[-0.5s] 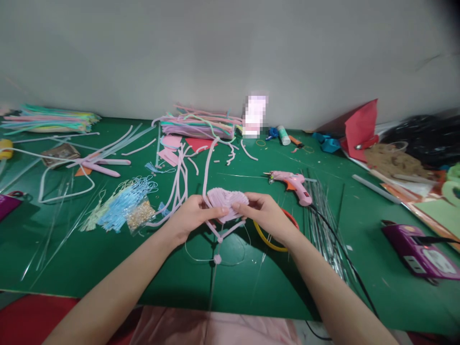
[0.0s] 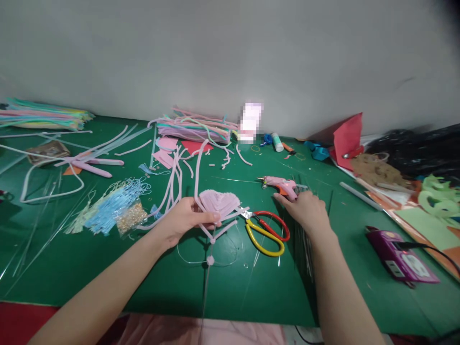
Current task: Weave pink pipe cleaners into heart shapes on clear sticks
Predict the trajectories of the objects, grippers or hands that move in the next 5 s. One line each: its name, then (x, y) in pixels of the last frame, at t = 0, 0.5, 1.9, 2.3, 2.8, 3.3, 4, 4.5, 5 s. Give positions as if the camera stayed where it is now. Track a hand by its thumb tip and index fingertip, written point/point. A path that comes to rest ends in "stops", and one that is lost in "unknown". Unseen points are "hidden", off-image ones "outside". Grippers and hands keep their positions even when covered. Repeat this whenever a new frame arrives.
pink pipe-cleaner heart on a clear stick: (218, 204) (217, 201) (216, 195) stops
pink hot glue gun: (283, 186) (293, 179) (274, 177) (267, 182) stops
left hand: (224, 216)/(220, 213) (222, 212)/(218, 209) (220, 211)/(218, 205) (221, 211)/(220, 205) (220, 211)/(220, 202) (221, 212)/(220, 203) stops
right hand: (276, 195)/(297, 198) (286, 190)/(304, 189) (266, 191)/(275, 196) (263, 196)/(267, 199) (262, 198)/(266, 201) (263, 198)/(267, 202) stops

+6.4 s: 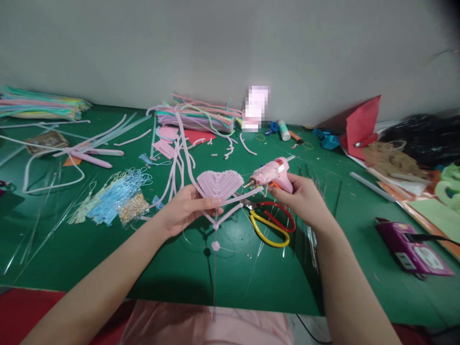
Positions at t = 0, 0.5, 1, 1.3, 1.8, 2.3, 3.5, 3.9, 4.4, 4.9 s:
pink pipe-cleaner heart on a clear stick: (219, 185) (219, 186) (220, 187) (221, 188) (219, 184) (224, 190) stops
pink hot glue gun: (273, 172) (273, 172) (281, 166) (293, 172) (296, 174) stops
left hand: (224, 203)/(223, 195) (225, 203)/(224, 196) (224, 204)/(223, 196) (226, 206)/(225, 197) (225, 201)/(225, 190) (230, 207)/(228, 200) (232, 211)/(230, 205) stops
right hand: (268, 188)/(276, 193) (268, 189)/(278, 194) (273, 177)/(277, 184) (287, 178)/(296, 182) (256, 183)/(252, 191) (251, 185)/(250, 192) stops

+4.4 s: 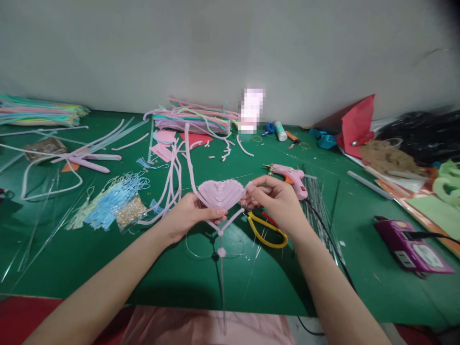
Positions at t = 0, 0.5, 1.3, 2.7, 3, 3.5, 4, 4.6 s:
pink pipe-cleaner heart on a clear stick: (221, 195) (220, 195) (218, 192) (216, 191) (218, 193) (217, 191) (214, 191) (210, 216)
left hand: (228, 213)/(226, 208) (227, 213)/(225, 207) (227, 210)/(224, 204) (226, 208)/(224, 200) (228, 211)/(226, 203) (228, 210)/(225, 199) (226, 210)/(224, 197) (226, 203)/(222, 203)
right hand: (245, 187)/(247, 190) (244, 187)/(246, 191) (248, 181)/(242, 191) (241, 182)/(233, 197) (236, 185)/(233, 197) (236, 185)/(234, 194) (233, 189)/(233, 190) (222, 204)/(226, 204)

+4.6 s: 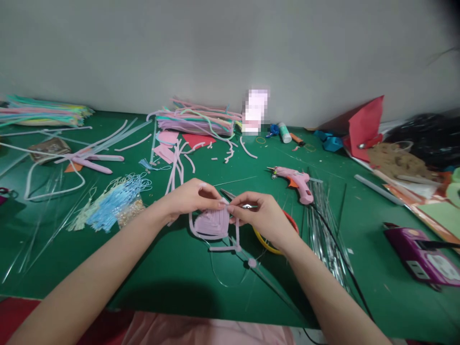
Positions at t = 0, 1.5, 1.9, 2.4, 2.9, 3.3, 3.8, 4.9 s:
pink pipe-cleaner heart on a clear stick: (213, 220) (213, 228) (213, 228) (213, 230) (210, 228) (209, 230) stops
right hand: (225, 209)/(230, 209) (228, 197)/(229, 215) (223, 206)/(227, 216) (224, 213)/(228, 218) (225, 216)/(227, 223) (224, 216)/(226, 222) (231, 205)/(228, 217) (221, 216)/(223, 220)

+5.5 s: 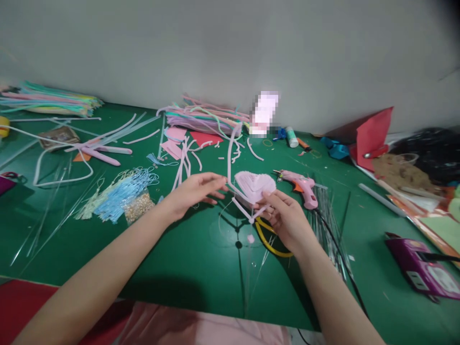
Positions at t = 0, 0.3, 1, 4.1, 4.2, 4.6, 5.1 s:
pink pipe-cleaner heart on a clear stick: (254, 187) (252, 186) (251, 188) (275, 205) (273, 205) (264, 213) (262, 222)
pink hot glue gun: (301, 182) (301, 182) hidden hidden (258, 178) (280, 177) (295, 177)
left hand: (228, 179)/(229, 184) (238, 191)/(239, 193) (231, 187)/(230, 191) (250, 196)/(245, 202) (251, 197)/(244, 203) (252, 208)/(243, 214) (247, 211)/(239, 217)

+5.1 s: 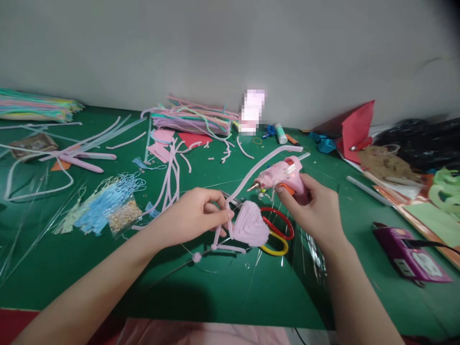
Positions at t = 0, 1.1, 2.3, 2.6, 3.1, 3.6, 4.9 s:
pink pipe-cleaner heart on a clear stick: (249, 225) (244, 225) (246, 228) (250, 232) (253, 221) (249, 223) (241, 216)
pink hot glue gun: (282, 175) (290, 184) (281, 180) (288, 183) stops
left hand: (234, 214)/(227, 221) (231, 215)/(226, 221) (237, 216)/(227, 220) (238, 218)/(229, 222) (236, 216)/(235, 220) (236, 218)/(236, 214) (238, 213)/(232, 213)
right hand: (277, 188)/(290, 197) (287, 198)/(299, 189) (277, 180)/(289, 181) (238, 189)/(230, 182) (246, 179)/(239, 185) (246, 183)/(240, 193) (230, 200)/(227, 194)

